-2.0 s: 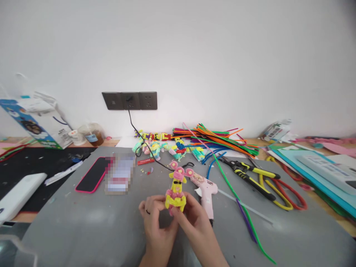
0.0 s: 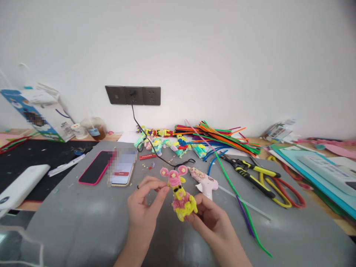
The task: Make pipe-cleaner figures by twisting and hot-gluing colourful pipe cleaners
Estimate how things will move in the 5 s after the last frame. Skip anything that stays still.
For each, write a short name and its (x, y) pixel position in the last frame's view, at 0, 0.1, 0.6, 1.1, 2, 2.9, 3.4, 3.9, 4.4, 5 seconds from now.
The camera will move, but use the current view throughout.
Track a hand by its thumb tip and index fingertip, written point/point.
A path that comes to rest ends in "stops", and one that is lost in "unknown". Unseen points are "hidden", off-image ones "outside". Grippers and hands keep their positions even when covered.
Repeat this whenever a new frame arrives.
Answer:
pink and yellow pipe-cleaner figure: (179, 194) (180, 194) (195, 173) (187, 156) (179, 160) (186, 172) (181, 170) (184, 175) (186, 178) (174, 193)
left hand: (165, 187)/(167, 189) (166, 188)/(168, 189) (179, 194)/(179, 184) (185, 175)/(182, 167) (182, 172)/(179, 172) (187, 189)/(180, 181) (183, 186)/(176, 179) (184, 193)/(175, 184) (182, 196)/(176, 182) (180, 214)/(179, 187)
right hand: (183, 211)/(185, 213) (185, 211)/(187, 213) (194, 187)/(193, 176) (187, 168)/(191, 160) (181, 178)/(188, 163) (196, 187)/(191, 186) (198, 186)/(203, 182) (180, 192)/(187, 175) (184, 193)/(188, 178) (180, 208)/(187, 184)

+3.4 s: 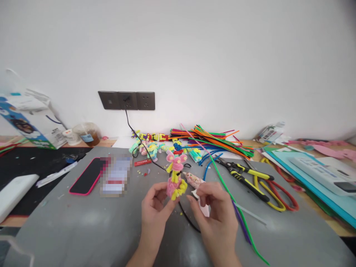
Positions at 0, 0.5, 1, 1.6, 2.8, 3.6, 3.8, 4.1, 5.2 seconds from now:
pink and yellow pipe-cleaner figure: (175, 178) (178, 183) (181, 187) (168, 204) (167, 207) (165, 205) (169, 209) (169, 210) (169, 214)
left hand: (178, 195)/(171, 188) (179, 203)/(170, 193) (177, 205)/(170, 191) (175, 227)/(173, 196) (180, 221)/(178, 198) (176, 221)/(173, 200) (179, 224)/(175, 202) (179, 225)/(176, 202) (179, 224)/(175, 205)
right hand: (193, 195)/(197, 192) (175, 202)/(181, 183) (178, 203)/(182, 186) (174, 219)/(181, 194) (176, 222)/(179, 203) (189, 211)/(189, 206) (188, 206)/(188, 215) (184, 208)/(187, 218) (183, 210)/(187, 221)

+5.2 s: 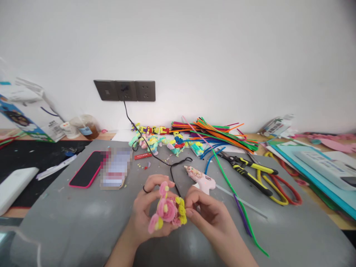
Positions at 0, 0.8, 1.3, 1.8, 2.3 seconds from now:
left hand: (180, 218)/(176, 199) (180, 223)/(176, 199) (182, 224)/(180, 206) (181, 226)/(179, 206) (181, 221)/(180, 205)

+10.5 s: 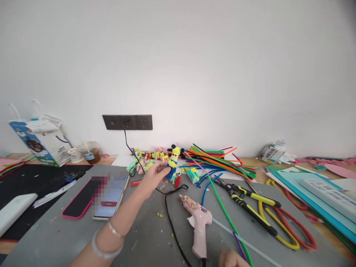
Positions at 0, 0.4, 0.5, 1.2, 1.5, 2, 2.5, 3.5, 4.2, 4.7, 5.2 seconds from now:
blue and yellow pipe-cleaner figure with black ears: (173, 162) (175, 199) (177, 205) (178, 218) (178, 219) (158, 195) (153, 190) (110, 156) (171, 147) (176, 162) (176, 172)
left hand: (173, 167)/(171, 168) (174, 211)/(167, 209) (176, 219)/(169, 215) (175, 237)/(168, 235) (176, 234)/(168, 233) (159, 207)/(149, 209) (156, 203)/(145, 205) (126, 166)/(113, 161) (175, 153)/(166, 155) (178, 169)/(166, 170) (177, 182)/(164, 185)

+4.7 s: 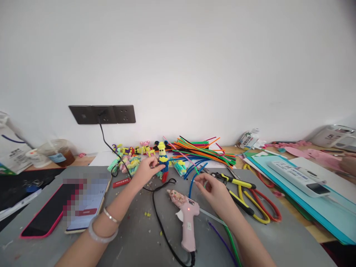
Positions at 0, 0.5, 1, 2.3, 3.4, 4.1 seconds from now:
blue and yellow pipe-cleaner figure with black ears: (163, 158) (163, 169) (167, 175) (169, 177) (160, 170) (172, 186)
left hand: (164, 166)/(152, 167) (164, 180)/(151, 185) (169, 189)/(153, 195) (171, 194)/(161, 196) (162, 182)/(154, 184) (172, 201)/(163, 204)
right hand: (198, 183)/(196, 185) (188, 176)/(188, 181) (177, 174)/(177, 177) (171, 177)/(173, 183) (204, 196)/(203, 207) (173, 191)/(177, 195)

